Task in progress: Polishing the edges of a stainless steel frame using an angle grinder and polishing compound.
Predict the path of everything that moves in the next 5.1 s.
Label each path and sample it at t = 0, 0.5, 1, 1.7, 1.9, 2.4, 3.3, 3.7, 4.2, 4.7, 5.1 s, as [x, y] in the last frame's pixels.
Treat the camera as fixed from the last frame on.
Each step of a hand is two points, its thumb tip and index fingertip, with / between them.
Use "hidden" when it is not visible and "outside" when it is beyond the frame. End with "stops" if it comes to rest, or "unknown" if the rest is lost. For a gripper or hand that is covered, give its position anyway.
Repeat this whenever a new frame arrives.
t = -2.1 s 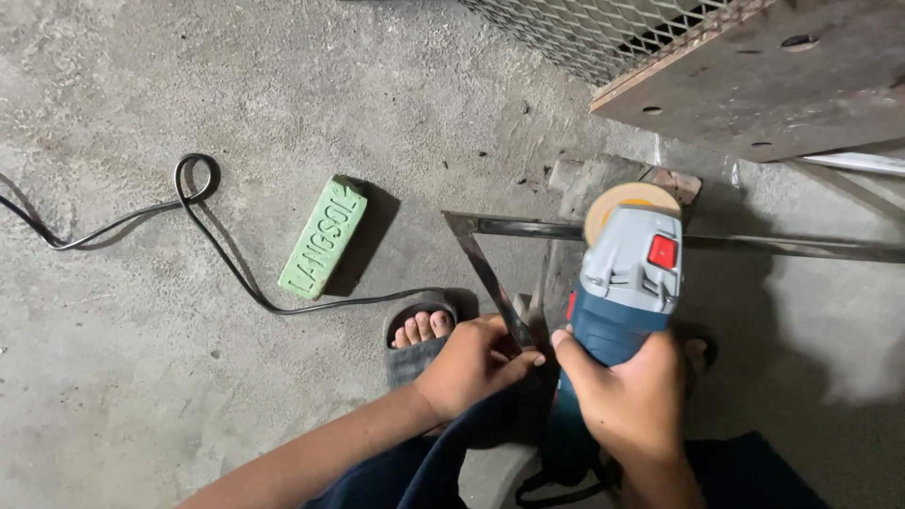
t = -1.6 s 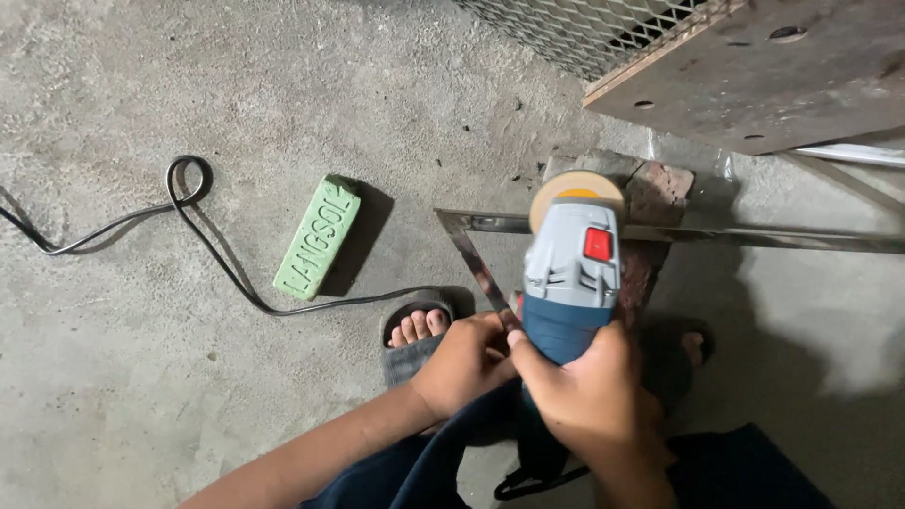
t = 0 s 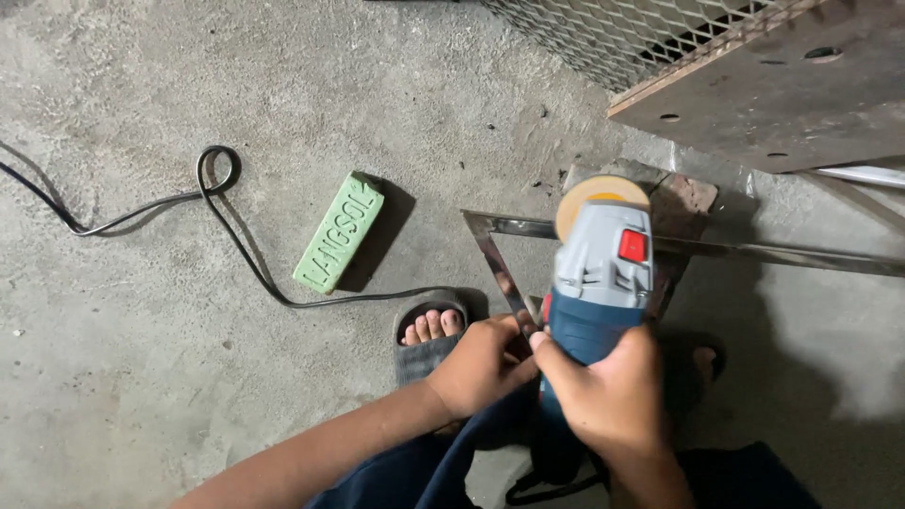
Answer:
blue and grey angle grinder: [597, 300] [627, 303] [576, 307] [565, 306] [552, 323] [548, 317] [546, 304] [546, 306] [578, 303] [599, 308] [592, 318]
right hand: [543, 342]/[553, 314] [572, 342]/[585, 317] [529, 347]/[551, 311] [518, 354]/[523, 327] [511, 371]/[522, 351] [501, 363]/[516, 344] [497, 355]/[508, 323] [492, 352]/[507, 320] [519, 344]/[537, 314] [542, 350]/[552, 333] [537, 364]/[552, 340]

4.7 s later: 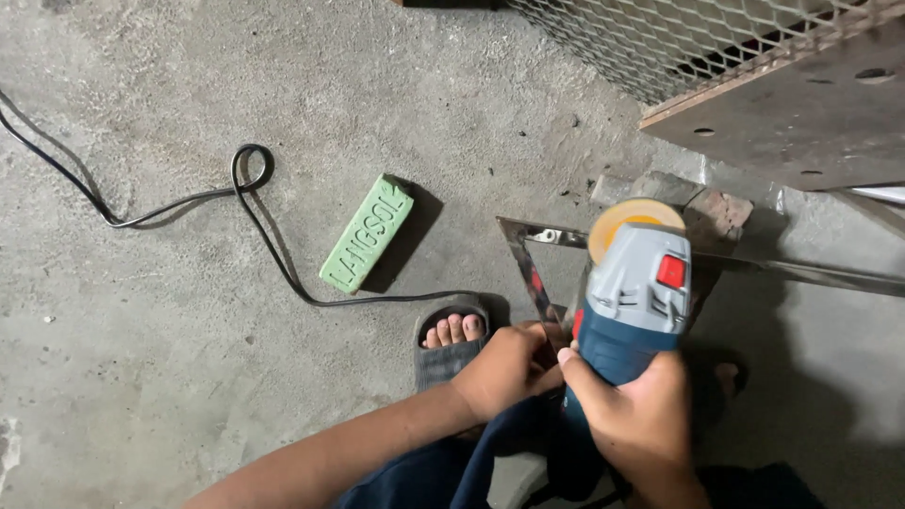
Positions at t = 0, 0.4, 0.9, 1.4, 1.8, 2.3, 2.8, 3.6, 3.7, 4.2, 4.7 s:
blue and grey angle grinder: [631, 320] [621, 329] [598, 325] [603, 322] [659, 320] [694, 332] [692, 333] [644, 327] [606, 324] [630, 343] [644, 314]
left hand: [564, 372]/[567, 353] [556, 375]/[557, 354] [544, 377]/[553, 362] [544, 375]/[552, 360] [561, 374]/[557, 357] [562, 376]/[553, 369] [563, 373]/[552, 366] [556, 372]/[557, 361] [544, 376]/[558, 357] [556, 371]/[547, 364] [561, 373]/[561, 359]
right hand: [570, 359]/[580, 342] [563, 372]/[579, 348] [542, 368]/[561, 335] [549, 363]/[573, 320] [597, 352]/[606, 344] [626, 360]/[637, 338] [624, 360]/[639, 343] [582, 363]/[595, 335] [556, 367]/[576, 337] [569, 377]/[601, 338] [584, 354]/[597, 336]

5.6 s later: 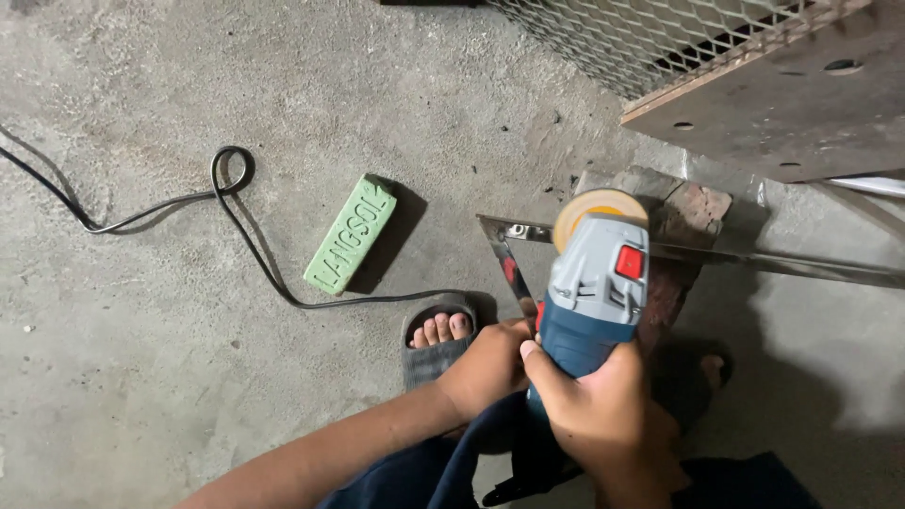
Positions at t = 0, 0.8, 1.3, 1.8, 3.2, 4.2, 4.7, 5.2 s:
blue and grey angle grinder: [591, 311] [581, 312] [671, 320] [666, 327] [660, 328] [651, 325] [728, 333] [634, 321]
left hand: [533, 368]/[545, 347] [528, 368]/[537, 351] [544, 366]/[539, 354] [548, 369]/[537, 357] [550, 366]/[534, 358] [549, 369]/[525, 361] stops
right hand: [532, 351]/[549, 319] [531, 353]/[547, 324] [610, 352]/[620, 334] [602, 356]/[617, 332] [598, 356]/[618, 328] [595, 355]/[609, 326] [663, 354]/[678, 337] [586, 357]/[620, 353]

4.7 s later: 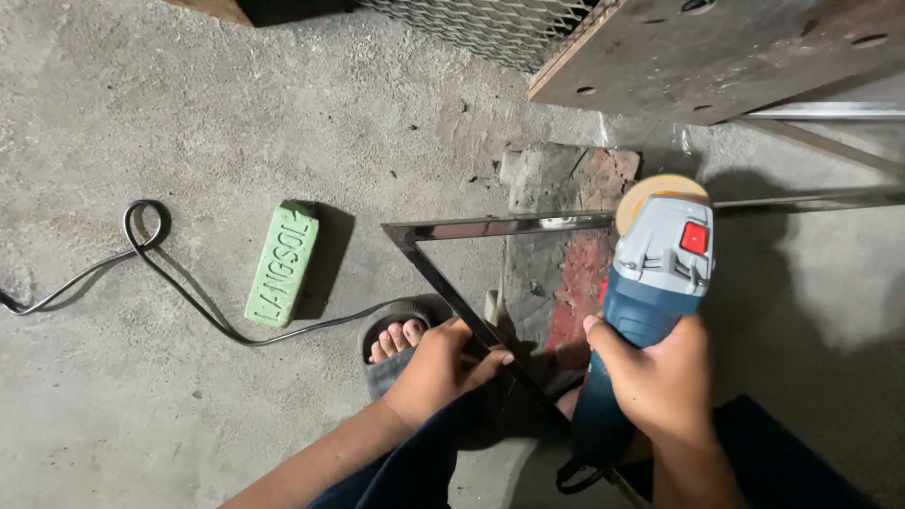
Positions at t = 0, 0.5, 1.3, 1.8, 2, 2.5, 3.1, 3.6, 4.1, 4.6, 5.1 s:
blue and grey angle grinder: [653, 293] [570, 298] [566, 295] [460, 304] [544, 296] [592, 294] [647, 290] [659, 294] [648, 303] [645, 306] [644, 297]
right hand: [599, 325]/[611, 306] [530, 343]/[564, 332] [522, 342]/[532, 315] [439, 355]/[470, 331] [504, 342]/[538, 319] [545, 332]/[560, 301] [593, 327]/[605, 314] [607, 335]/[612, 320] [599, 342]/[607, 330] [597, 347]/[601, 333] [596, 339]/[604, 325]

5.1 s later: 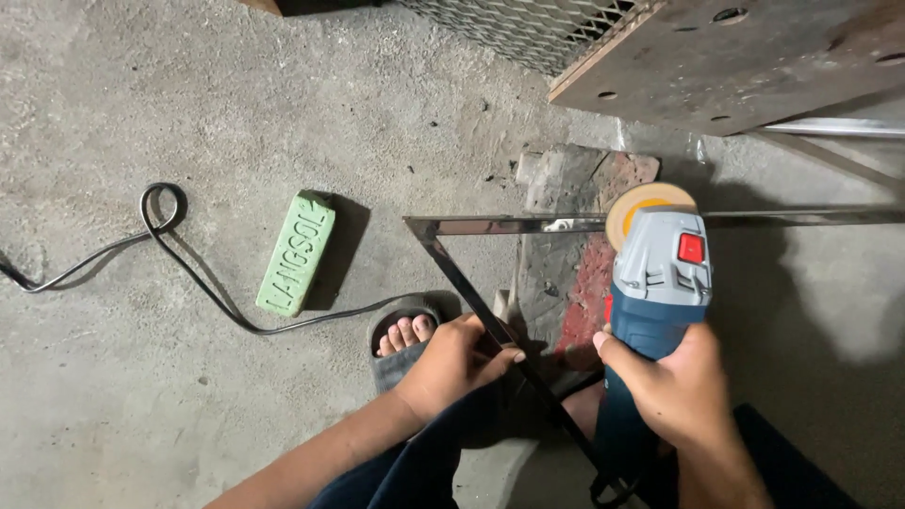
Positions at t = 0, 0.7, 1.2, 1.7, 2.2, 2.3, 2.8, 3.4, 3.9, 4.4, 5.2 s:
blue and grey angle grinder: [658, 303] [653, 301] [655, 307] [648, 305] [639, 306] [653, 302] [638, 318] [648, 302] [626, 305] [623, 303] [639, 304]
right hand: [608, 343]/[616, 330] [602, 343]/[606, 337] [601, 348]/[605, 341] [597, 346]/[603, 335] [589, 346]/[597, 336] [597, 340]/[605, 323] [585, 356]/[596, 330] [595, 341]/[599, 327] [579, 347]/[589, 328] [567, 344]/[581, 316] [585, 345]/[588, 335]

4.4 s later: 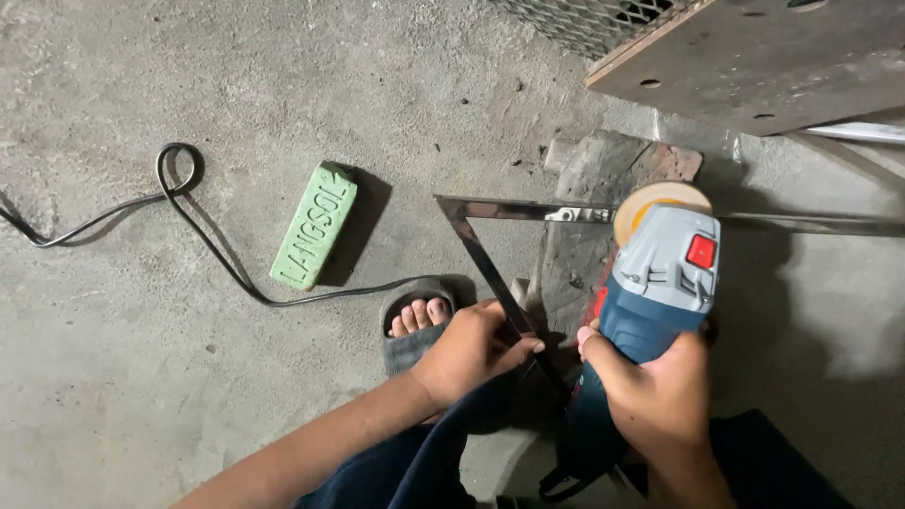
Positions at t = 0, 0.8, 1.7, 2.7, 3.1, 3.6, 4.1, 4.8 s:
blue and grey angle grinder: [653, 300] [670, 301] [641, 293] [702, 319] [703, 306] [655, 302] [658, 298] [620, 296]
left hand: [532, 350]/[518, 342] [532, 349]/[518, 340] [529, 347]/[517, 342] [545, 402]/[524, 392] [620, 433]/[636, 358] [599, 439]/[595, 392] [596, 436]/[578, 393] [591, 431]/[589, 395]
right hand: [591, 338]/[607, 309] [609, 339]/[612, 330] [581, 333]/[593, 310] [642, 359]/[652, 330] [635, 337]/[653, 308] [600, 342]/[618, 314] [599, 336]/[611, 319] [579, 343]/[595, 309]

